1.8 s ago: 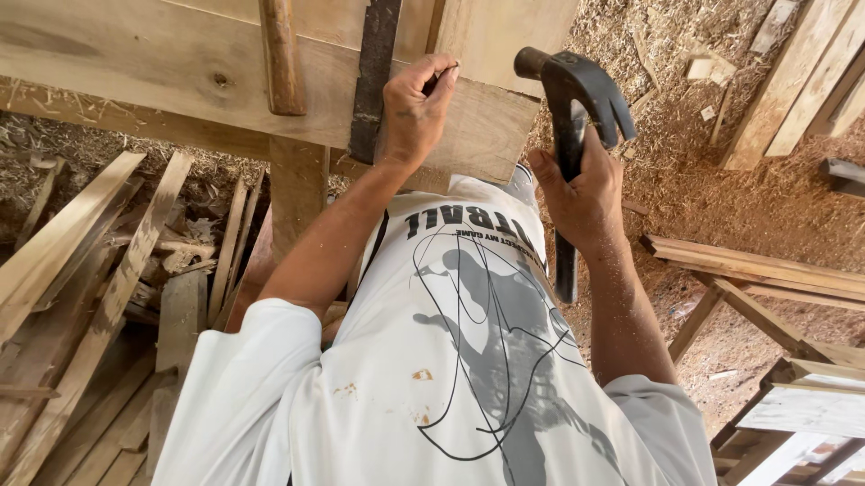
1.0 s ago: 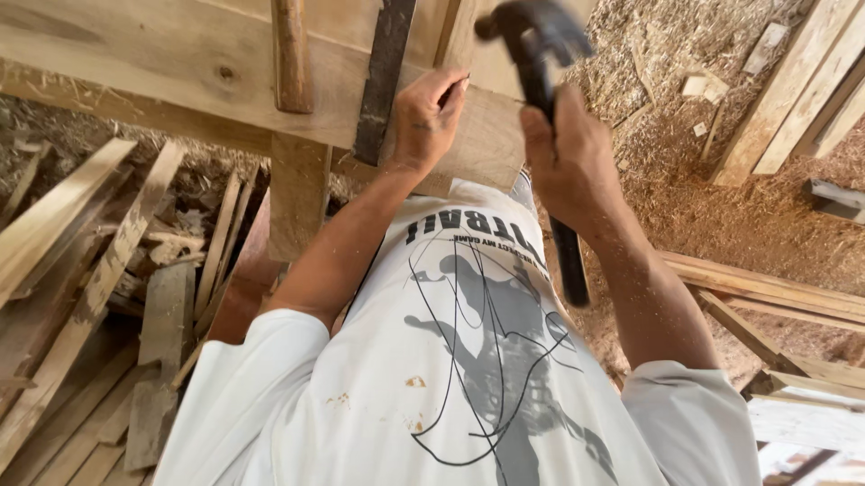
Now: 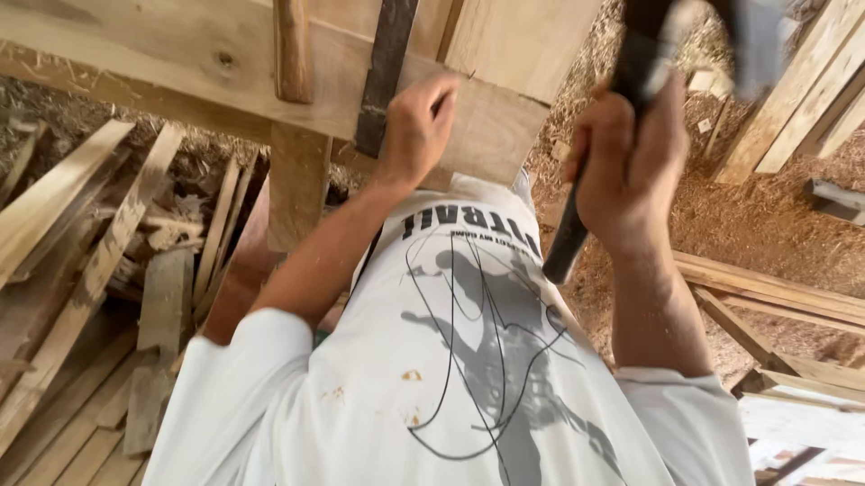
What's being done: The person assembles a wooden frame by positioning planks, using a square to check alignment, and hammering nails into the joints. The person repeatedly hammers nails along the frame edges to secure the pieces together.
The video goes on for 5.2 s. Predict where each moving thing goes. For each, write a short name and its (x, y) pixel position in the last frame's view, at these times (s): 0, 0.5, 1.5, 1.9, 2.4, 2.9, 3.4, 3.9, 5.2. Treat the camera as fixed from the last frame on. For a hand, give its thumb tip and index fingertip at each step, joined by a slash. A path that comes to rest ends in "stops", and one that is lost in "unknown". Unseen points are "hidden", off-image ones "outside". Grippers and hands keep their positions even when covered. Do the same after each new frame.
black claw hammer: (635, 81) (658, 93) (529, 141) (534, 125) (555, 142) (550, 144) (549, 148) (529, 151) (572, 130)
bunch of small nails: hidden (435, 135) (416, 154) (417, 157) (459, 162) (477, 183) (481, 160) (468, 145) hidden
small steel nail: hidden hidden hidden hidden hidden hidden (504, 167) (502, 157) (492, 81)
left hand: (453, 99)/(454, 89) (454, 120)/(453, 112) (422, 129)/(426, 127) (426, 129)/(432, 126) (465, 142)/(496, 118) (488, 165)/(517, 142) (489, 177)/(506, 152) (500, 150)/(500, 149) (491, 80)/(493, 77)
right hand: (598, 105)/(586, 111) (602, 107)/(586, 109) (517, 141)/(526, 144) (524, 144)/(534, 146) (511, 170)/(532, 155) (514, 169)/(529, 155) (515, 165)/(531, 160) (502, 165)/(514, 166) (552, 145)/(561, 145)

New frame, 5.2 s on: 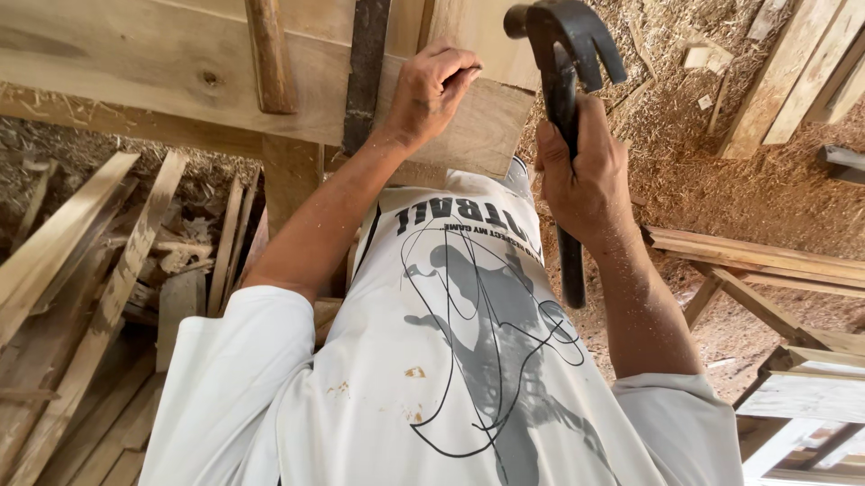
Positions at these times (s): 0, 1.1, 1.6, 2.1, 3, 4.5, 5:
black claw hammer: (564, 108) (538, 118) (541, 118) (566, 115) (557, 148) (579, 104) (586, 113)
bunch of small nails: hidden hidden hidden hidden hidden (465, 153) (439, 126)
left hand: (478, 70)/(480, 66) (486, 78)/(483, 77) (448, 79)/(454, 70) (448, 80)/(460, 68) (444, 72)/(462, 59) (481, 122)/(499, 136) (402, 58)/(417, 83)
right hand: (544, 126)/(554, 125) (540, 126)/(552, 137) (537, 123)/(551, 130) (563, 124)/(573, 130) (542, 161)/(557, 149) (535, 117)/(557, 112) (549, 131)/(563, 122)

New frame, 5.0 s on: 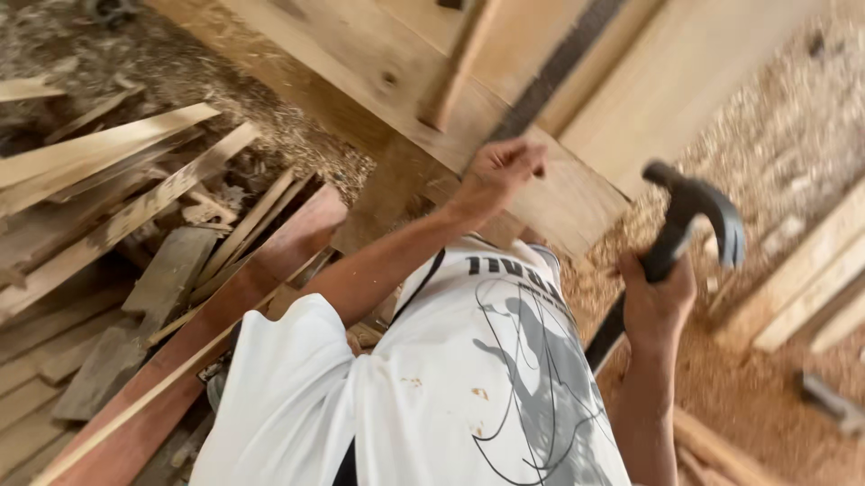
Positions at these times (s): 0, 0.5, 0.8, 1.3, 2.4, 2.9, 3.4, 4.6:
black claw hammer: (662, 254) (655, 254) (657, 258) (666, 234) (617, 256) (629, 256) (628, 244) (646, 237)
bunch of small nails: (538, 212) (528, 181) (522, 161) (575, 224) (559, 271) (555, 261) hidden hidden
left hand: (533, 150)/(531, 173) outside (498, 101)/(549, 115) (565, 168)/(627, 190) (591, 229)/(610, 263) (591, 232)/(597, 262) (578, 222)/(579, 222) (599, 183)/(598, 182)
right hand: (624, 255)/(639, 253) (616, 260)/(629, 264) (613, 258)/(638, 256) (612, 237)/(644, 219) (597, 265)/(604, 254) (602, 265)/(616, 266) (598, 249)/(611, 254) (640, 247)/(638, 261)

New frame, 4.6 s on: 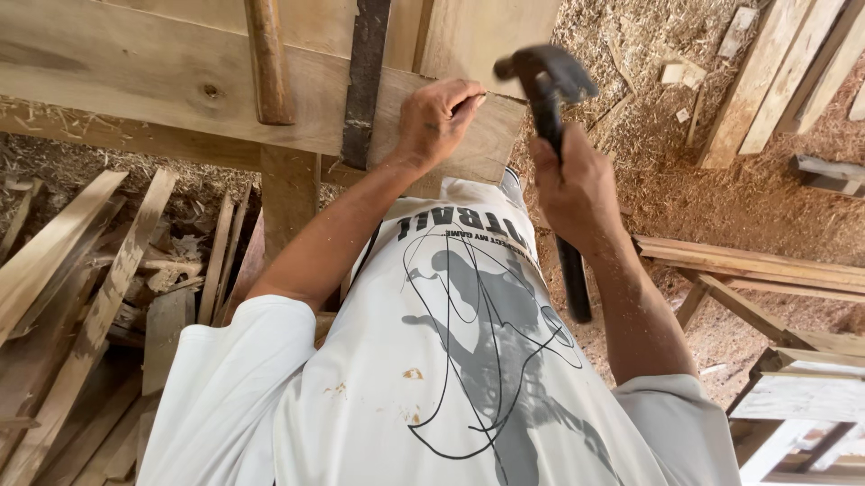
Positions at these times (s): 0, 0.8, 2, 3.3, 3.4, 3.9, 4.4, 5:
black claw hammer: (549, 128) (534, 139) (620, 134) (520, 151) (526, 146) (530, 146) (569, 146) (515, 138)
bunch of small nails: hidden hidden (400, 188) (461, 138) (454, 136) (466, 180) hidden hidden
small steel nail: hidden hidden hidden hidden (466, 157) (485, 173) (453, 99) (459, 98)
left hand: (487, 87)/(487, 87) (485, 95)/(484, 96) (409, 156)/(426, 167) (420, 88)/(472, 97) (428, 94)/(465, 102) (486, 183)/(487, 174) (450, 102)/(453, 96) (459, 100)/(463, 98)
right hand: (546, 143)/(552, 156) (529, 146)/(545, 157) (548, 160)/(555, 163) (478, 169)/(495, 142) (490, 163)/(505, 148) (493, 172)/(516, 157) (539, 157)/(559, 164) (512, 148)/(523, 163)

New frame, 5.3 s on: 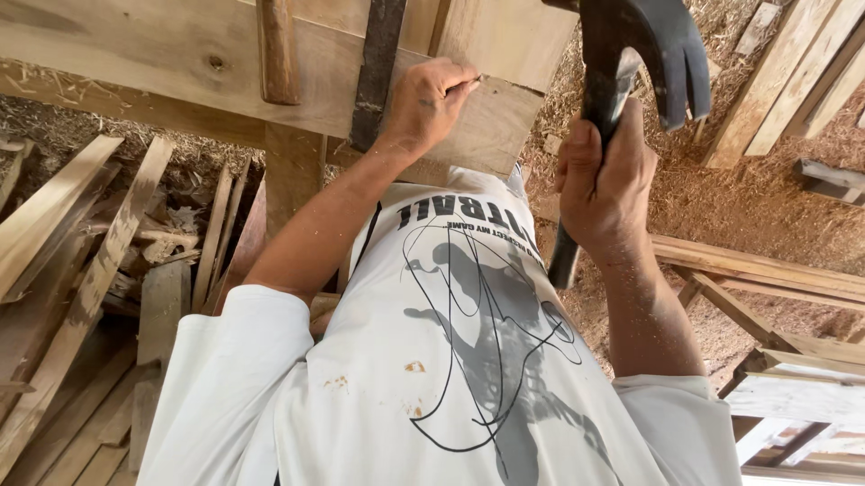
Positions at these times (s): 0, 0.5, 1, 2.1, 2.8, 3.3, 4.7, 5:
black claw hammer: (603, 105) (644, 98) (615, 104) (580, 114) (598, 167) (717, 152) outside hidden
bunch of small nails: hidden hidden (386, 136) (398, 106) (432, 139) hidden hidden hidden
left hand: (477, 85)/(480, 79) (454, 87)/(461, 85) (394, 109)/(414, 99) (400, 70)/(407, 65) (445, 114)/(465, 103) (699, 168)/(716, 111) outside outside
right hand: (577, 125)/(575, 131) (600, 120)/(588, 130) (585, 113)/(576, 143) (560, 131)/(565, 138) (564, 182)/(578, 182) (678, 170)/(689, 162) outside outside

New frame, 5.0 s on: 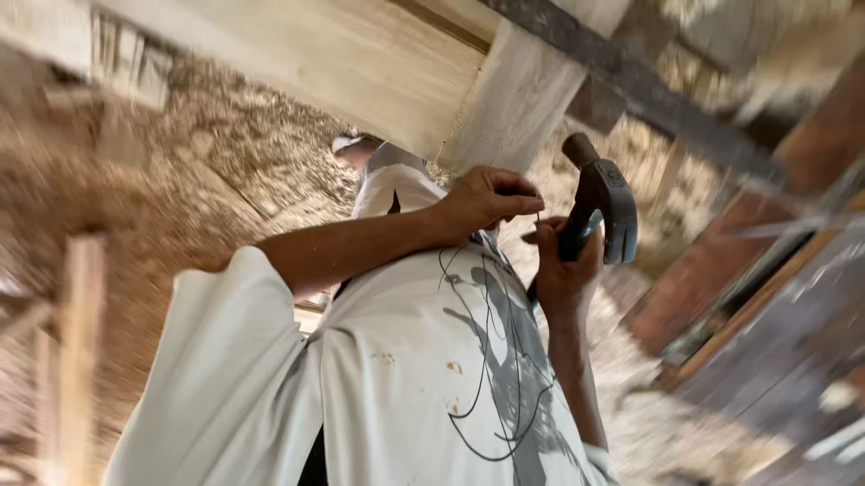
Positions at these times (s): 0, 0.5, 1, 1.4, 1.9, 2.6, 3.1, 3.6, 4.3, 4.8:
black claw hammer: (578, 229) (626, 132) (609, 50) (617, 20) (563, 43) outside outside outside outside outside
small steel nail: (538, 213) (499, 143) (461, 76) (466, 90) (466, 70) (481, 73) (463, 88) stops
left hand: (535, 201)/(539, 202) (464, 95)/(466, 89) (470, 65)/(471, 56) (467, 59)/(468, 58) (475, 64)/(474, 64) (492, 54)/(497, 55) (470, 112)/(464, 106) (472, 131)/(468, 123) (471, 109)/(465, 104) (462, 102)/(456, 101)
right hand: (543, 227)/(557, 227) (607, 153)/(609, 147) (606, 84)/(602, 77) (613, 48)/(612, 52) (557, 61)/(568, 48) (581, 16)/(592, 2) outside (601, 7)/outside (602, 0)/outside (610, 0)/outside

